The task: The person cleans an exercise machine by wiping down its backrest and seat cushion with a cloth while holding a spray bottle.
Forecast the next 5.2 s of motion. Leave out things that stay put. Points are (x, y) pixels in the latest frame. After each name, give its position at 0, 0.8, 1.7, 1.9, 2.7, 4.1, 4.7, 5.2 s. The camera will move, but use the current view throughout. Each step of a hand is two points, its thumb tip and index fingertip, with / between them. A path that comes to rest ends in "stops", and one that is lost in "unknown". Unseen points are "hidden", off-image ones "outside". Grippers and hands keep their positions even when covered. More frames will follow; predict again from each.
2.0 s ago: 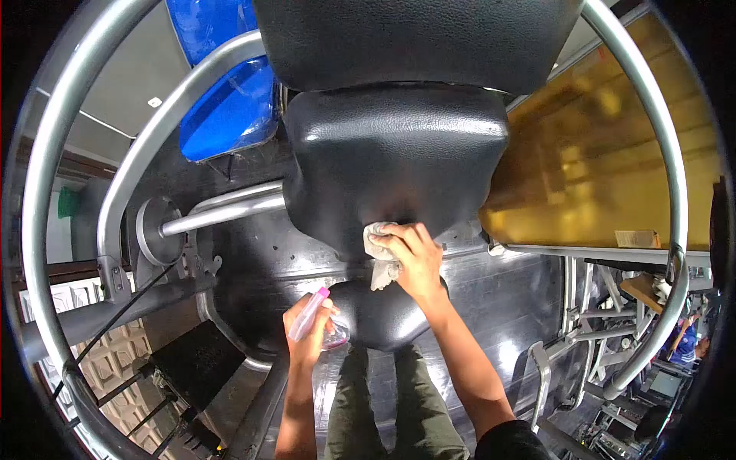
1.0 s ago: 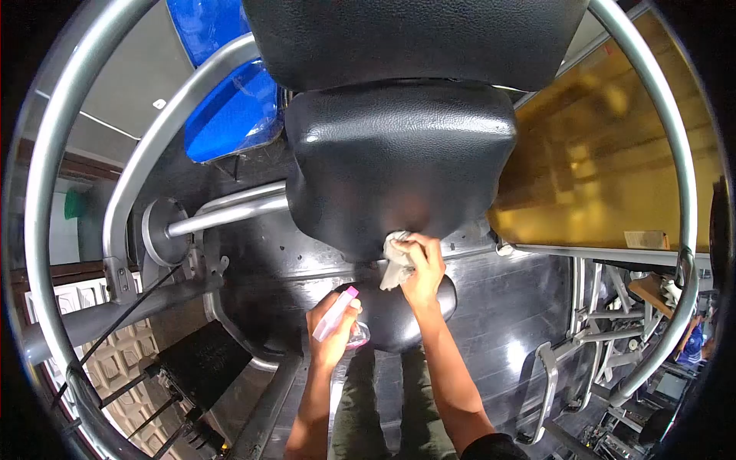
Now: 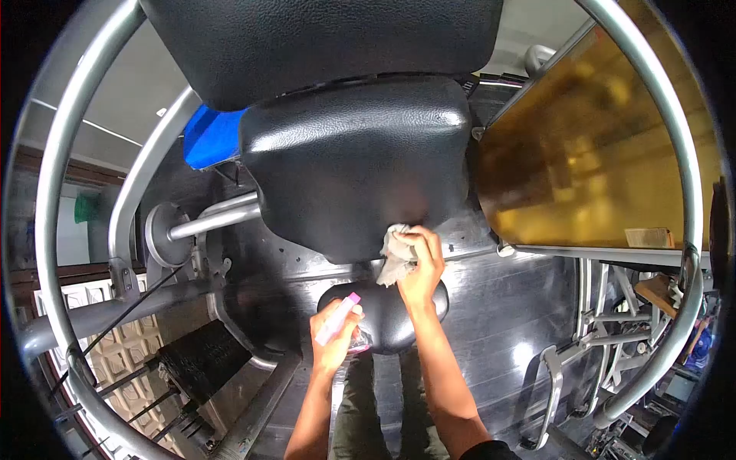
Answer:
gray cleaning cloth: (397, 252) (428, 248) (430, 243) (439, 239) (416, 260) (419, 256) (395, 265) (370, 267)
clear spray bottle with pink nozzle: (347, 327) (372, 316) (402, 294) (398, 293) (390, 301) (374, 305) (329, 322) (308, 323)
left hand: (358, 313)/(359, 310) (382, 296)/(382, 302) (410, 275)/(410, 281) (407, 273)/(406, 279) (395, 275)/(392, 277) (382, 283)/(381, 285) (335, 303)/(337, 303) (314, 302)/(317, 307)
right hand: (397, 250)/(402, 236) (434, 235)/(445, 228) (433, 240)/(435, 229) (433, 232)/(434, 224) (410, 259)/(417, 251) (412, 253)/(421, 246) (392, 262)/(404, 255) (368, 266)/(378, 255)

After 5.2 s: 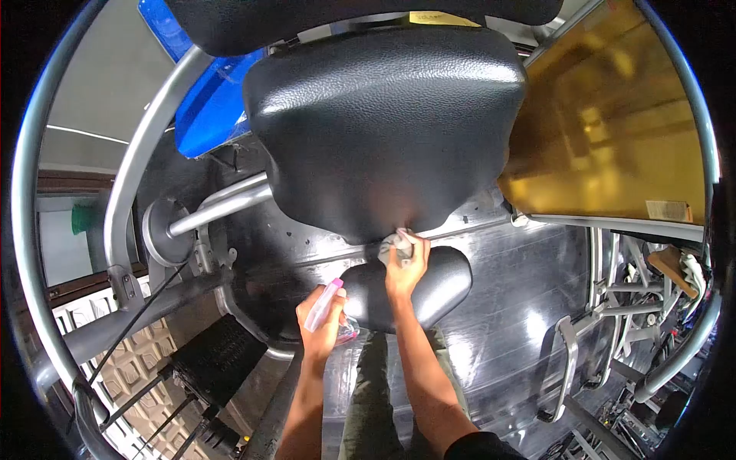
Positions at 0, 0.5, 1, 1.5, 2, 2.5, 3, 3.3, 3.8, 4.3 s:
gray cleaning cloth: (396, 246) (386, 244) (368, 250) (361, 251) (329, 261) (326, 242) (326, 242) (315, 244) (328, 247) (342, 252)
clear spray bottle with pink nozzle: (335, 316) (328, 312) (320, 311) (312, 311) (304, 313) (294, 314) (287, 310) (289, 312) (292, 316) (297, 317)
left hand: (341, 293)/(343, 297) (338, 292)/(338, 291) (327, 289)/(329, 290) (317, 289)/(319, 289) (308, 293)/(309, 290) (297, 297)/(300, 295) (287, 289)/(291, 290) (290, 290)/(294, 293) (294, 294)/(298, 297) (300, 296)/(302, 298)
right hand: (393, 246)/(404, 233) (380, 240)/(391, 238) (360, 249)/(371, 239) (348, 252)/(361, 244) (347, 243)/(349, 242) (338, 236)/(331, 228) (336, 229)/(329, 221) (338, 237)/(329, 227) (341, 236)/(332, 229) (351, 239)/(340, 235)

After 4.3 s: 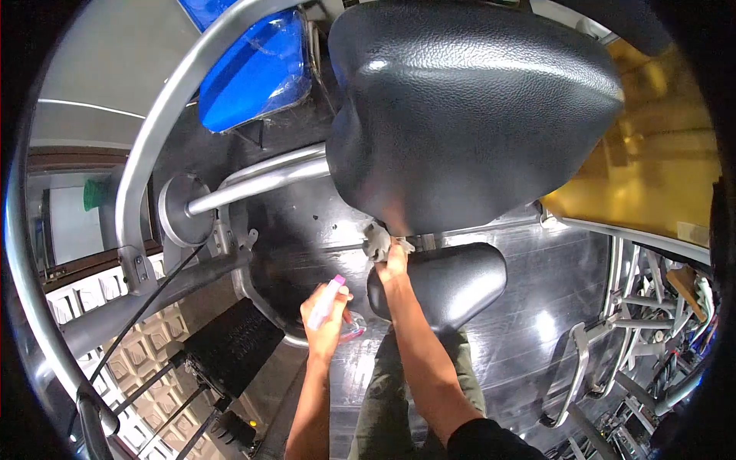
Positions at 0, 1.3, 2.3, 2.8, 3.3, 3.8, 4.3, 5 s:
gray cleaning cloth: (379, 242) (419, 247) (432, 243) (450, 242) (456, 241) (480, 241) (504, 224) (496, 218)
clear spray bottle with pink nozzle: (338, 314) (355, 313) (364, 321) (374, 315) (395, 316) (428, 304) (430, 308) (445, 302)
left hand: (344, 291)/(345, 292) (363, 292)/(364, 293) (372, 303)/(374, 301) (381, 297)/(384, 294) (404, 296)/(406, 299) (438, 285)/(439, 284) (441, 292)/(441, 293) (453, 288)/(454, 282)
right hand: (390, 229)/(378, 223) (419, 241)/(432, 242) (425, 240)/(443, 234) (443, 235)/(461, 228) (450, 235)/(465, 231) (474, 230)/(480, 228) (501, 219)/(508, 210) (492, 213)/(494, 205)

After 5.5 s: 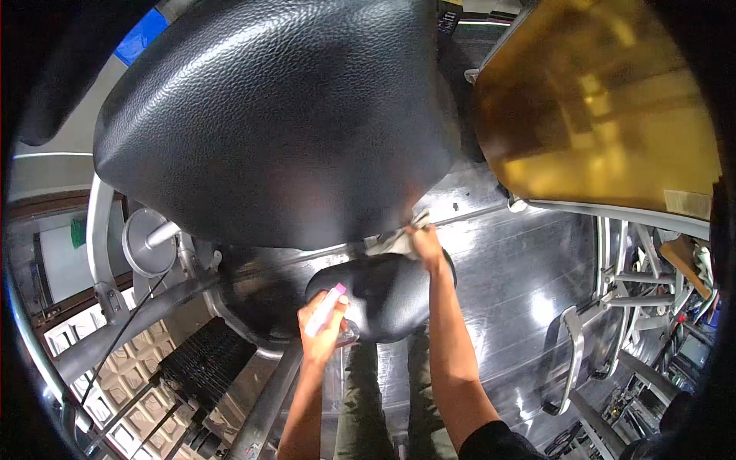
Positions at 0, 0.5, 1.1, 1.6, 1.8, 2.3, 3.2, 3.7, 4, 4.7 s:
gray cleaning cloth: (403, 237) (403, 241) (366, 253) (311, 262) (303, 253) (329, 281) (464, 315) (465, 311) (464, 306) (424, 253)
clear spray bottle with pink nozzle: (335, 320) (307, 326) (290, 332) (264, 342) (256, 343) (262, 347) (398, 318) (403, 313) (396, 315) (371, 328)
left hand: (343, 302)/(343, 300) (312, 306)/(315, 310) (294, 313)/(299, 317) (270, 325)/(274, 330) (261, 327)/(266, 332) (270, 332)/(272, 336) (414, 299)/(405, 297) (418, 289)/(411, 290) (411, 289)/(406, 288) (375, 283)/(382, 293)
right hand: (406, 222)/(405, 221) (403, 228)/(406, 224) (366, 238)/(365, 235) (322, 253)/(315, 249) (313, 244)/(302, 237) (355, 270)/(343, 258) (466, 313)/(466, 314) (465, 305)/(466, 306) (464, 301)/(466, 298) (429, 262)/(429, 249)

